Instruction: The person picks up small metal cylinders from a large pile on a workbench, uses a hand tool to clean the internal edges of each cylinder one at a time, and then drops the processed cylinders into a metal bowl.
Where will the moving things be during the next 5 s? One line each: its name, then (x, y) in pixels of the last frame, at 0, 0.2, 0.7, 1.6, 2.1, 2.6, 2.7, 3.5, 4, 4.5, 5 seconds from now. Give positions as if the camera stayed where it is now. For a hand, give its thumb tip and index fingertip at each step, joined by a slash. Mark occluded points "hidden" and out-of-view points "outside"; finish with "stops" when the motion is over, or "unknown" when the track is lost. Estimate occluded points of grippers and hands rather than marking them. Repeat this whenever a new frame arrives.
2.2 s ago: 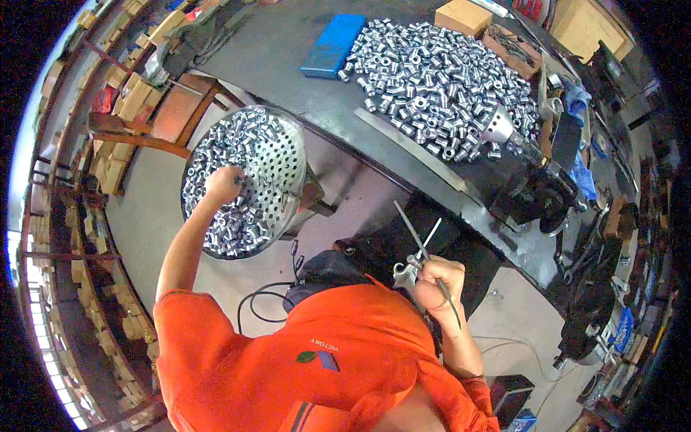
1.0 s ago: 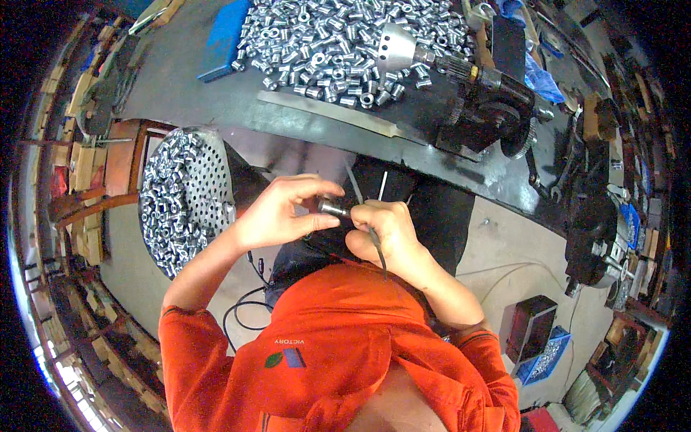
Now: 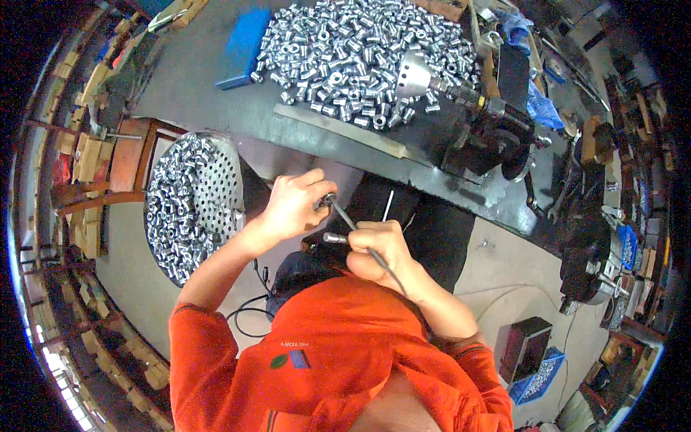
thin metal file: (366, 244) (372, 232) (386, 239) (383, 241) (377, 242) (369, 241) (369, 241) (375, 254) (392, 233) (385, 236) (381, 236)
air blow gun: (387, 211) (383, 218) (369, 256) (367, 251) (387, 214) (388, 214) (388, 215) (384, 229) (373, 250) (368, 253) (366, 253)
metal plug gauge: (336, 239) (351, 248) (369, 245) (362, 243) (350, 238) (349, 234) (350, 233) (349, 261) (368, 240) stops
small metal cylinder: (326, 201) (321, 153) hidden hidden hidden hidden hidden hidden hidden hidden hidden
small metal cylinder: hidden hidden hidden (203, 189) (325, 229) (336, 230) (338, 228) (309, 205) (312, 116) hidden hidden
left hand: (323, 205)/(331, 191) (318, 158)/(326, 145) (219, 153)/(216, 137) (209, 196)/(212, 190) (316, 213)/(332, 228) (336, 240)/(336, 226) (338, 235)/(339, 218) (308, 208)/(315, 194) (311, 123)/(315, 103) (193, 164)/(186, 157) (200, 197)/(197, 187)
right hand: (353, 262)/(371, 255) (364, 262)/(382, 263) (380, 255)/(397, 263) (365, 265)/(391, 261) (363, 263)/(379, 256) (359, 256)/(370, 251) (357, 259)/(365, 250) (362, 281)/(386, 272) (376, 261)/(396, 261) (372, 256)/(394, 258) (367, 262)/(391, 258)

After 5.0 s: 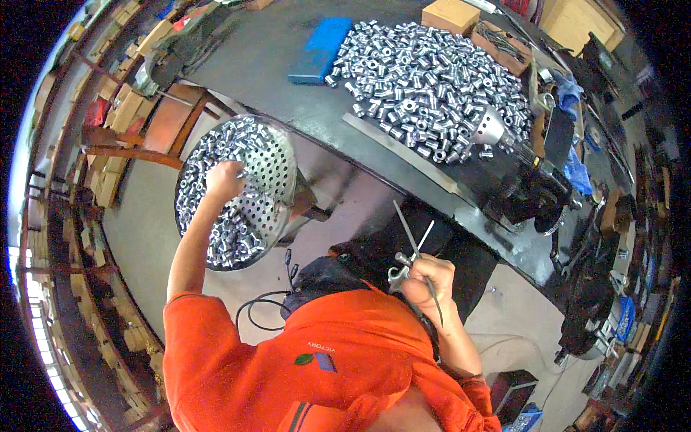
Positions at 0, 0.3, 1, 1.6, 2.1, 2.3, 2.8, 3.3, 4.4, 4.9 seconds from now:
thin metal file: (420, 259) (415, 262) (408, 259) (405, 266) (420, 281) (419, 277) (432, 252) (430, 257) (423, 256) (413, 263)
air blow gun: (403, 272) (408, 269) (428, 243) (427, 241) (420, 266) (423, 260) (414, 270) (408, 275) (402, 275) (431, 241)
metal plug gauge: (403, 259) (396, 260) (392, 254) (387, 251) (401, 291) (396, 280) (416, 256) (408, 237) (409, 249) (390, 251)
small metal cylinder: (242, 173) (331, 209) (383, 246) (380, 242) (358, 210) (359, 213) (387, 167) hidden hidden hidden
small metal cylinder: hidden hidden hidden hidden hidden hidden hidden hidden (251, 193) (373, 237)
left hand: (242, 179)/(242, 168) (324, 215)/(335, 202) (378, 252)/(386, 244) (380, 252)/(387, 245) (356, 214)/(364, 204) (355, 217)/(365, 204) (380, 171)/(390, 157) (421, 201)/(434, 189) (252, 196)/(253, 187) (371, 228)/(378, 235)
right hand: (402, 280)/(423, 281) (399, 284)/(419, 281) (397, 275)/(406, 272) (392, 271)/(401, 274) (408, 310)/(432, 303) (407, 296)/(428, 297) (416, 275)/(435, 279) (408, 260)/(424, 266) (412, 270)/(428, 276) (397, 280)/(412, 278)

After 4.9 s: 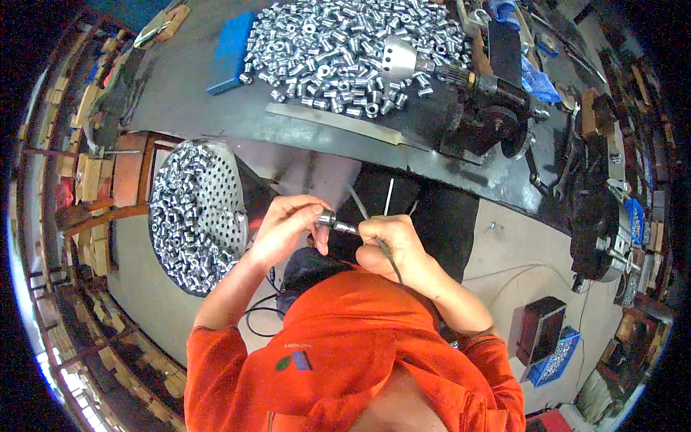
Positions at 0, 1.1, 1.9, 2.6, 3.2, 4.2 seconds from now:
thin metal file: (376, 232) (382, 252) (401, 227) (386, 228) (381, 230) (374, 226)
air blow gun: (388, 203) (378, 236) (378, 244) (368, 249) (385, 206) (387, 202)
metal plug gauge: (347, 228) (362, 264) (384, 237) (368, 232) (356, 231) (352, 223)
small metal cylinder: (326, 218) (309, 197) hidden hidden hidden hidden
small metal cylinder: hidden hidden hidden (202, 207) (316, 214) (335, 215)
left hand: (319, 210)/(332, 215) (311, 200)/(311, 187) (272, 54)/(260, 43) (205, 210)/(201, 209) (310, 199)/(330, 206) (340, 229)/(341, 213)
right hand: (364, 255)/(379, 248) (375, 284)/(401, 271) (389, 246)/(408, 254) (368, 257)/(397, 250) (370, 255)/(387, 248) (365, 245)/(381, 241)

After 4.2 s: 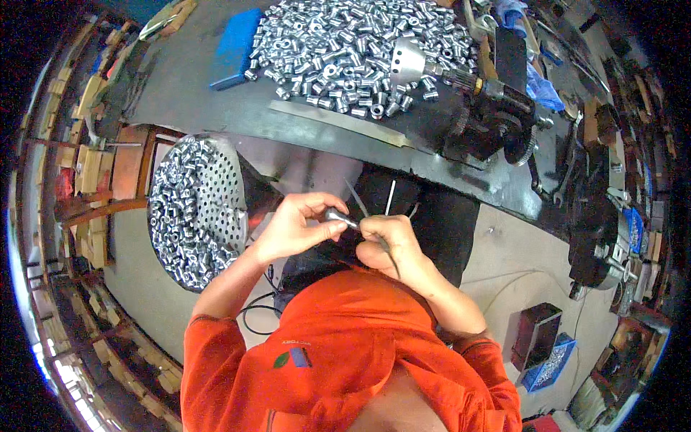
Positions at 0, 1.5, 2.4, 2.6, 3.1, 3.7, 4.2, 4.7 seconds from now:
thin metal file: (375, 228) (397, 233) (388, 231) (381, 232) (381, 229) (374, 226) (394, 250) (370, 234)
air blow gun: (389, 204) (376, 249) (371, 248) (373, 242) (391, 203) (391, 202) (379, 244) (388, 202)
metal plug gauge: (353, 224) (378, 243) (369, 235) (360, 237) (352, 223) (355, 221) (379, 264) (338, 227)
small metal cylinder: hidden hidden (209, 162) (236, 165) (326, 214) (339, 214) (307, 189) (335, 198)
left hand: (341, 229)/(342, 214) (248, 108)/(245, 89) (213, 160)/(208, 165) (234, 157)/(239, 161) (320, 199)/(330, 214) (345, 226)/(347, 212) (307, 194)/(310, 178) (334, 204)/(338, 187)
right hand: (366, 246)/(382, 243) (385, 256)/(406, 259) (377, 252)/(398, 253) (366, 261)/(392, 253) (366, 251)/(382, 244) (360, 245)/(374, 240) (398, 275)/(422, 271) (352, 246)/(372, 242)

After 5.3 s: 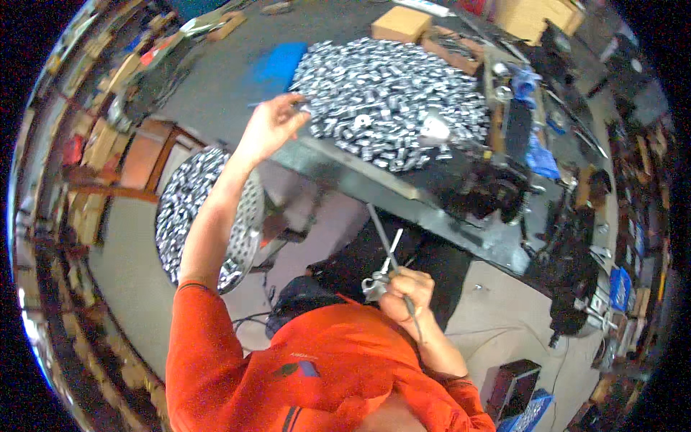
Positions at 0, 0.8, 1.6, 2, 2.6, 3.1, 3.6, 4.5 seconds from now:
thin metal file: (396, 268) (392, 270) (383, 271) (378, 264) (402, 275) (374, 276) (393, 277) (384, 265)
air blow gun: (378, 282) (373, 285) (390, 255) (396, 247) (383, 279) (395, 251) (379, 284) (365, 291)
metal plug gauge: (380, 278) (381, 273) (362, 271) (355, 260) (383, 275) (348, 272) (375, 280) (377, 277)
small metal cylinder: hidden (215, 217) (316, 236) (341, 250) (324, 224) (344, 241) hidden hidden
left hand: (306, 118)/(304, 101) (218, 221)/(209, 220) (308, 224)/(321, 231) (347, 251)/(345, 248) (328, 230)/(334, 218) (340, 245)/(349, 230) (347, 81)/(341, 62) (168, 188)/(160, 188)
right hand: (383, 289)/(398, 295) (383, 287)/(402, 294) (368, 292)/(389, 289) (364, 283)/(377, 279) (387, 299)/(410, 296) (362, 294)/(379, 289) (382, 295)/(401, 300) (374, 283)/(396, 288)

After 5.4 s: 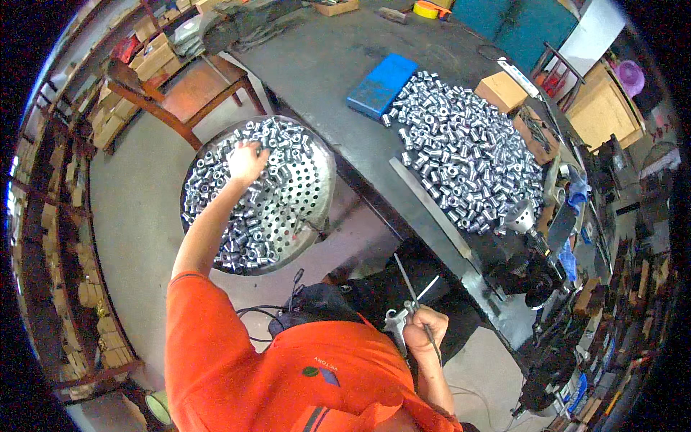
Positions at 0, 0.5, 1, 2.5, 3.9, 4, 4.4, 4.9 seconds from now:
thin metal file: (419, 308) (421, 310) (419, 308) (415, 300) (422, 313) (414, 314) (441, 315) (431, 311)
air blow gun: (399, 321) (400, 321) (408, 315) (440, 292) (440, 297) (439, 295) (416, 323) (409, 322)
metal plug gauge: (410, 306) (410, 306) (402, 305) (404, 289) (405, 304) (396, 301) (426, 319) (419, 312)
small metal cylinder: hidden (275, 191) (352, 244) (395, 278) (390, 263) (394, 270) (447, 157) hidden
left hand: (266, 151)/(259, 146) (285, 196)/(287, 190) (357, 236)/(357, 241) (396, 285)/(398, 278) (382, 267)/(396, 258) (385, 272)/(399, 264) (441, 169)/(447, 154) (290, 147)/(288, 139)
right hand: (408, 319)/(418, 327) (408, 321)/(419, 328) (401, 325)/(418, 328) (399, 310)/(407, 306) (405, 327)/(419, 328) (399, 324)/(415, 326) (425, 328)/(437, 340) (416, 326)/(430, 334)

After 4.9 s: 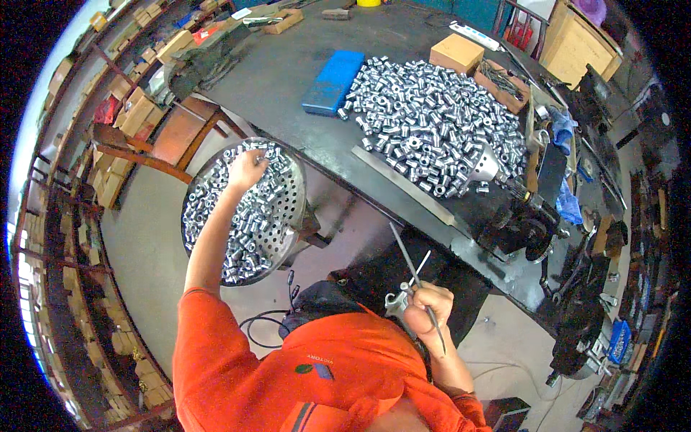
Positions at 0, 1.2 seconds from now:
air blow gun: (399, 300) (425, 271)
metal plug gauge: (407, 288) (392, 282)
small metal cylinder: (261, 159) (373, 267)
left hand: (265, 163)/(263, 156) (371, 254)/(377, 265)

